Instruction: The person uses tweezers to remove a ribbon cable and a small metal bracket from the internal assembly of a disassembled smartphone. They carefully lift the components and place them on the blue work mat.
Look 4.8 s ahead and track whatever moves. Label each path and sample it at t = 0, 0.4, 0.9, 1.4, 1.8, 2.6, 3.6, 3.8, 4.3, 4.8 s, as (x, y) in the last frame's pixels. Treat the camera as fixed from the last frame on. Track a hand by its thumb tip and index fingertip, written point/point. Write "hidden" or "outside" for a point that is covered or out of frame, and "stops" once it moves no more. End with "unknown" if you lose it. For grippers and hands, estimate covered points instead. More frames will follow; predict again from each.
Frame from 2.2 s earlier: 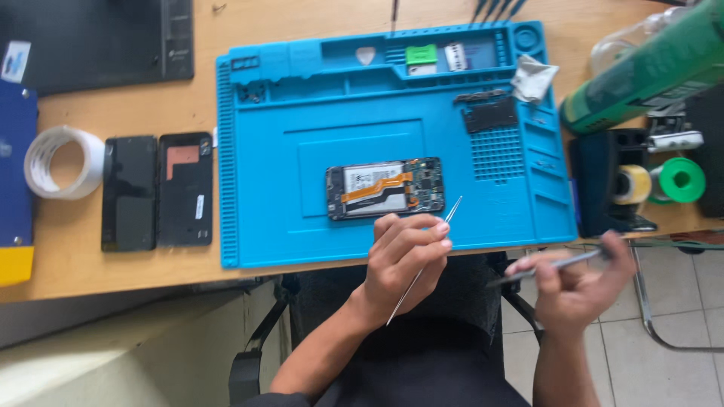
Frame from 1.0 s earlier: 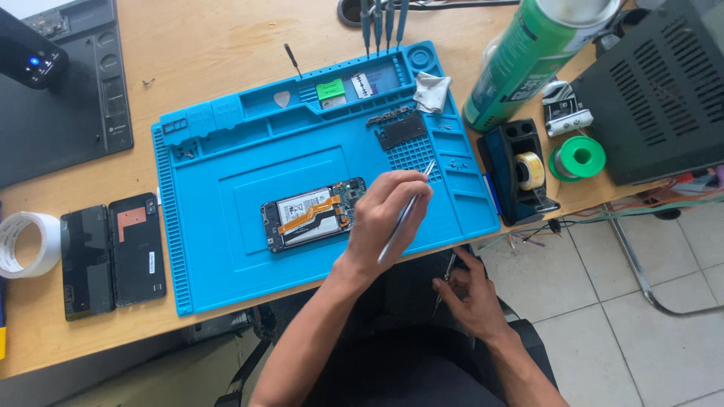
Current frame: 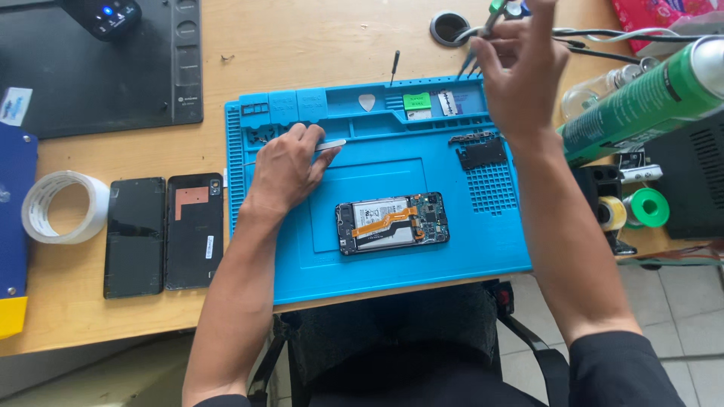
silver tweezers: (317, 148) (318, 145) (319, 144) (315, 134) (370, 164) (410, 290) (400, 291) (401, 291) (405, 285) (402, 257)
precision screwdriver with black cap: (480, 41) (477, 37) (467, 36) (461, 51) stops
small dark metal bracket: (345, 228) (345, 228) (345, 228) (345, 228) (345, 228) (345, 228) (345, 228) (345, 228) (345, 223) (357, 212)
left hand: (338, 146)/(321, 143) (337, 147)/(323, 139) (338, 146)/(323, 139) (325, 127)/(330, 115) (377, 167)/(377, 143) (362, 188)/(346, 158) (364, 196)/(352, 157) (365, 194)/(352, 157) (365, 184)/(351, 158) (360, 173)/(351, 158)
right hand: (468, 34)/outside (464, 40)/(498, 4) (453, 40)/(477, 8) (385, 111)/(392, 89) (362, 152)/(360, 146) (389, 292)/(390, 280) (382, 291)/(380, 280) (384, 290)/(381, 279) (389, 284)/(386, 275) (401, 270)/(403, 259)

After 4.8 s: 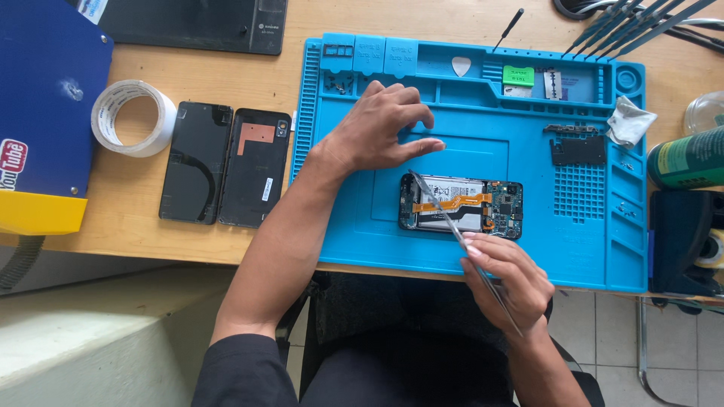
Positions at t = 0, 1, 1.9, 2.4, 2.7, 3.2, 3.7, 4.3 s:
silver tweezers: (466, 251) (553, 252) (629, 195) (614, 214) (546, 238) (526, 259) (521, 258) (534, 271)
small dark metal bracket: (428, 192) (516, 210) (573, 176) stops
left hand: (439, 149)/(429, 130) (504, 201)/(497, 206) (432, 140)/(432, 125) (441, 150)/(437, 134) (449, 176)/(447, 153) (449, 176)/(451, 157) (447, 176)/(449, 157) (517, 227)/(561, 221)
right hand: (460, 263)/(468, 254) (524, 240)/(533, 226) (598, 169)/(613, 167) (598, 185)/(612, 169) (519, 224)/(515, 214) (503, 240)/(514, 211) (502, 232)/(515, 215) (497, 225)/(508, 220)

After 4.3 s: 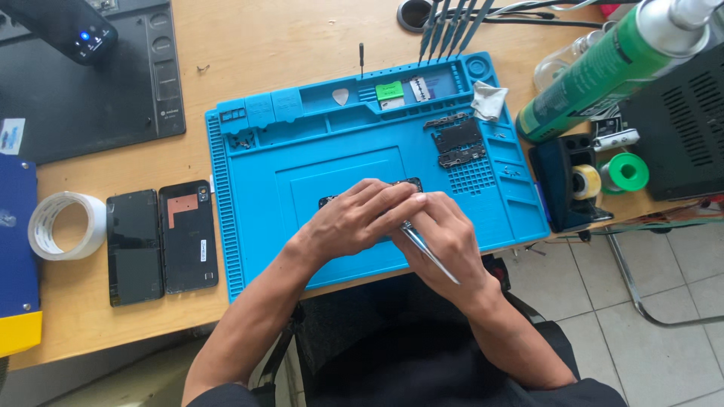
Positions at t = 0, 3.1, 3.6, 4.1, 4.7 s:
silver tweezers: (428, 251) (315, 153) (384, 191) (447, 233) (437, 242)
left hand: (407, 219)/(429, 205) (300, 153)/(314, 135) (356, 179)/(357, 148) (356, 190)/(353, 161) (378, 209)/(388, 193)
right hand: (389, 222)/(394, 216) (684, 356)/(659, 291) (362, 216)/(356, 167) (420, 221)/(427, 211) (410, 220)/(417, 222)

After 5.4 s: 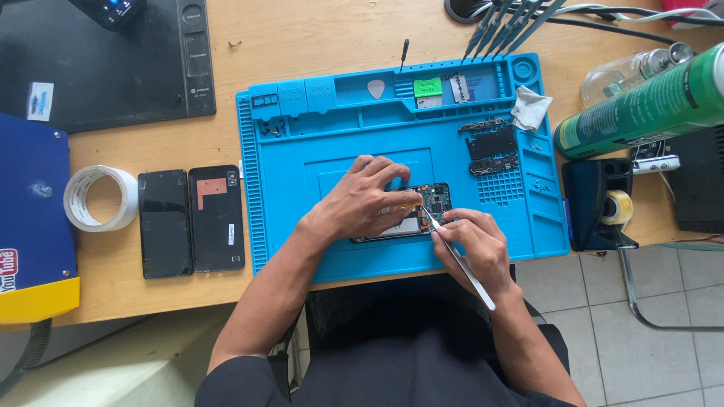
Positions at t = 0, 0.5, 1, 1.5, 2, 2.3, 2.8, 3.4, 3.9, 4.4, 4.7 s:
silver tweezers: (458, 258) (451, 265) (451, 261) (444, 266) (459, 258) (458, 263) (459, 263) (456, 276) stops
right hand: (436, 232)/(441, 237) (431, 232)/(436, 244) (429, 229)/(436, 237) (426, 233)/(431, 237) (429, 227)/(426, 225) (425, 229)/(428, 231) (425, 227)/(429, 229) (425, 229)/(422, 227) stops

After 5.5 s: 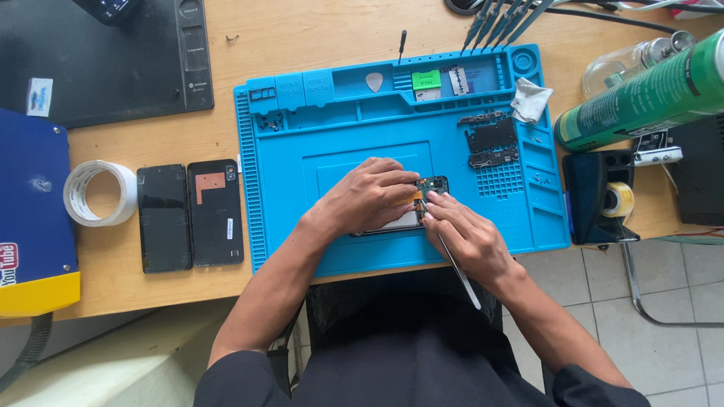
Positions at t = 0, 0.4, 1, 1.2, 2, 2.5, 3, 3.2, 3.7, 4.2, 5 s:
silver tweezers: (452, 260) (452, 252) (410, 282) (398, 279) (395, 273) (394, 276) (398, 288) (398, 288) (400, 287) (399, 288) (395, 278)
orange ribbon cable: (412, 198) (408, 194) (379, 211) stops
left hand: (414, 205)/(420, 194) (412, 201)/(421, 187) (367, 171)/(372, 155) (343, 206)/(336, 162) (353, 238)/(359, 218) stops
right hand: (424, 221)/(425, 220) (427, 218)/(423, 215) (378, 260)/(382, 250) (368, 256)/(371, 250) (363, 246)/(363, 244) (363, 241)/(361, 242) (363, 244)/(362, 240) (366, 244)/(362, 239) (368, 245)/(363, 239) (366, 244)/(360, 239) (359, 241)/(360, 242)

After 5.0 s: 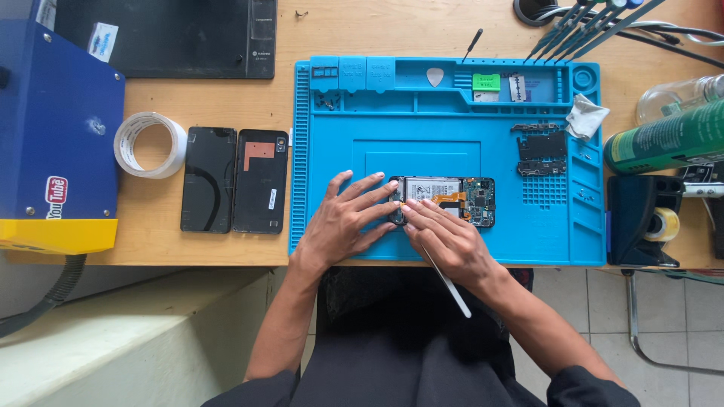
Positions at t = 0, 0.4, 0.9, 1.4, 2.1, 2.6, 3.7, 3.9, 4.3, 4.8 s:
silver tweezers: (438, 269) (452, 268) (494, 283) (508, 250) (511, 242) (506, 240) (513, 213) (513, 178) (495, 155) (494, 155)
orange ribbon cable: (441, 199) (439, 199) (435, 202) (447, 211) (445, 207) (441, 206) (450, 182) (452, 150) (452, 127) (451, 127)
left hand: (396, 225)/(401, 209) (406, 217)/(415, 209) (403, 213)/(407, 213) (410, 211)/(406, 211) (404, 207)/(406, 196) (398, 207)/(405, 194) (404, 176)/(414, 169) (406, 141)/(415, 137) (411, 121)/(415, 122) (413, 123)/(416, 122)
right hand: (406, 228)/(406, 229) (411, 233)/(414, 234) (462, 256)/(445, 223) (461, 221)/(463, 206) (461, 219)/(476, 201) (463, 221)/(477, 199) (473, 193)/(479, 177) (473, 162)/(479, 145) (474, 135)/(475, 120) (476, 134)/(474, 120)

